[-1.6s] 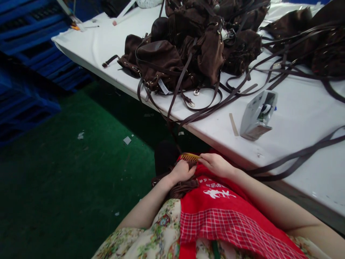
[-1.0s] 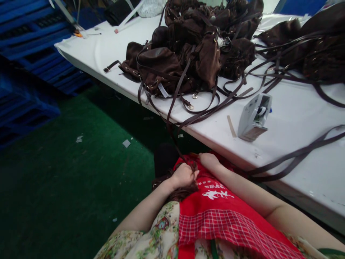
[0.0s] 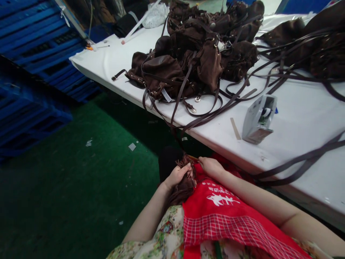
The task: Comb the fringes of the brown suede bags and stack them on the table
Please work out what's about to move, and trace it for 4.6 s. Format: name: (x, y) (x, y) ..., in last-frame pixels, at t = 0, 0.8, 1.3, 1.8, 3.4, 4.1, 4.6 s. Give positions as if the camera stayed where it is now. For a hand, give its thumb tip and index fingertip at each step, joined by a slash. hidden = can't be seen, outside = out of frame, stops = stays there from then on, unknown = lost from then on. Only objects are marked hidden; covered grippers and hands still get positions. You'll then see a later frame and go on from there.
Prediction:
yellow wide-tooth comb: (194, 159) (192, 149) (179, 167) hidden (190, 163) (190, 142) (187, 167)
brown suede fringed bag: (182, 186) (175, 184) (173, 179) (178, 183) (181, 185) (185, 182) (178, 186)
left hand: (191, 164)/(191, 176) (170, 157)/(170, 169) (159, 150)/(162, 159) (181, 151)/(180, 161) (201, 175)/(199, 184) (211, 188)/(210, 189) (197, 177)/(198, 173)
right hand: (199, 163)/(201, 165) (193, 161)/(193, 156) (189, 181)/(177, 175) unknown

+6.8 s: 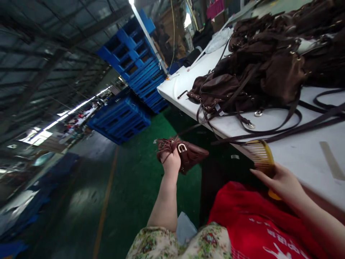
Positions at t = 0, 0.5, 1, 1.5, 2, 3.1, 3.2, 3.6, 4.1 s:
yellow wide-tooth comb: (263, 160) (265, 164) (230, 167) (222, 172) (246, 165) (252, 173) (246, 174) (243, 180) (248, 169)
brown suede fringed bag: (189, 155) (211, 176) (212, 179) (204, 181) (215, 191) (223, 201) (223, 201) (224, 203) (223, 199)
left hand: (175, 144)/(176, 144) (201, 155)/(204, 157) (203, 161)/(206, 164) (187, 149)/(187, 141) (237, 173)/(237, 175) (244, 181)/(242, 188) (245, 183)/(243, 188) (244, 181)/(240, 193) (240, 179)/(236, 185)
right hand: (252, 170)/(254, 166) (250, 175)/(254, 172) (224, 180)/(225, 172) (223, 189)/(223, 187) (249, 188)/(249, 185) (258, 182)/(256, 182) (253, 182)/(252, 184) (247, 183)/(249, 186) (254, 177)/(254, 181)

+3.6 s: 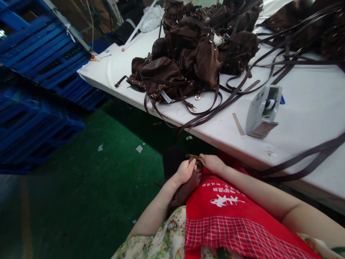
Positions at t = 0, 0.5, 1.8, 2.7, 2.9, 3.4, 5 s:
yellow wide-tooth comb: (196, 158) (198, 148) (202, 151) (182, 170) (182, 167) (191, 153) hidden
brown suede fringed bag: (185, 187) (183, 184) (186, 179) (172, 181) (171, 180) (181, 186) (181, 175)
left hand: (196, 159)/(195, 171) (193, 160)/(191, 166) (189, 157)/(188, 167) (165, 145)/(169, 154) (165, 146)/(165, 151) unknown
right hand: (199, 159)/(201, 160) (202, 152)/(203, 156) (201, 153)/(202, 152) (189, 180)/(187, 174) (188, 175)/(189, 174) (199, 168)/(196, 167) unknown

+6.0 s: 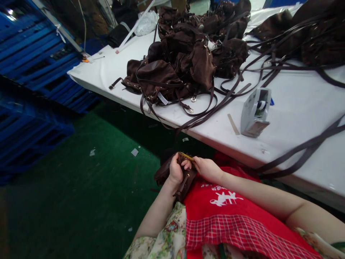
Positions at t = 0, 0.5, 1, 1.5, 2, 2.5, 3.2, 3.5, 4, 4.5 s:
yellow wide-tooth comb: (188, 157) (204, 149) (198, 158) (200, 161) (196, 160) (208, 144) (202, 142) (179, 136) (185, 147) (192, 145)
brown suede fringed bag: (175, 177) (178, 176) (176, 176) (177, 175) (171, 169) (165, 164) (92, 165) (132, 171) (177, 176) (181, 171)
left hand: (178, 153)/(181, 166) (193, 162)/(188, 173) (199, 164)/(193, 173) (201, 166)/(198, 174) (206, 181)/(199, 189) (150, 138)/(157, 145) (67, 115)/(62, 121) (96, 141)/(97, 151) (151, 164)/(154, 168) (142, 164)/(145, 168)
right hand: (194, 164)/(194, 165) (208, 152)/(208, 156) (204, 162)/(205, 163) (207, 164)/(206, 163) (205, 162)/(207, 162) (212, 150)/(210, 153) (194, 157)/(195, 149) (173, 152)/(170, 142) (185, 161)/(185, 156) (192, 158)/(193, 154)

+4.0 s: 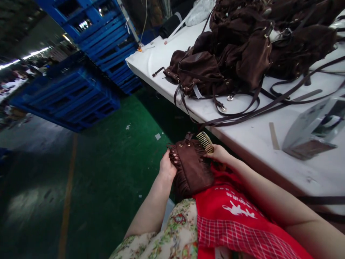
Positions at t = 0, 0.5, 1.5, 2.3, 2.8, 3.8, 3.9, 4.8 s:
yellow wide-tooth comb: (206, 143) (213, 145) (203, 154) (208, 148) (207, 153) (207, 153) (207, 151) hidden
left hand: (171, 148)/(173, 153) (164, 145)/(166, 149) (184, 156)/(185, 154) (180, 163)/(178, 149) (198, 167)/(196, 176) (185, 164)/(184, 158) (193, 167)/(192, 158) (190, 166)/(189, 158)
right hand: (203, 157)/(204, 153) (210, 156)/(212, 154) (212, 159)/(210, 161) (220, 157)/(215, 150) (217, 159)/(215, 156) (214, 158)/(214, 158) (213, 156)/(213, 155) (223, 156)/(223, 158)

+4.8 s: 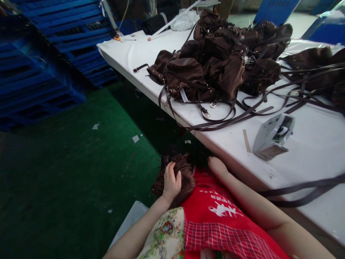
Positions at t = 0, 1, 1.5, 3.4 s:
yellow wide-tooth comb: hidden (190, 159) (189, 160) outside
brown suede fringed bag: (177, 179) (177, 177) (176, 179) (256, 58)
right hand: (207, 160)/(207, 162) (191, 163)/(191, 166) (193, 164)/(193, 166) outside/(320, 36)

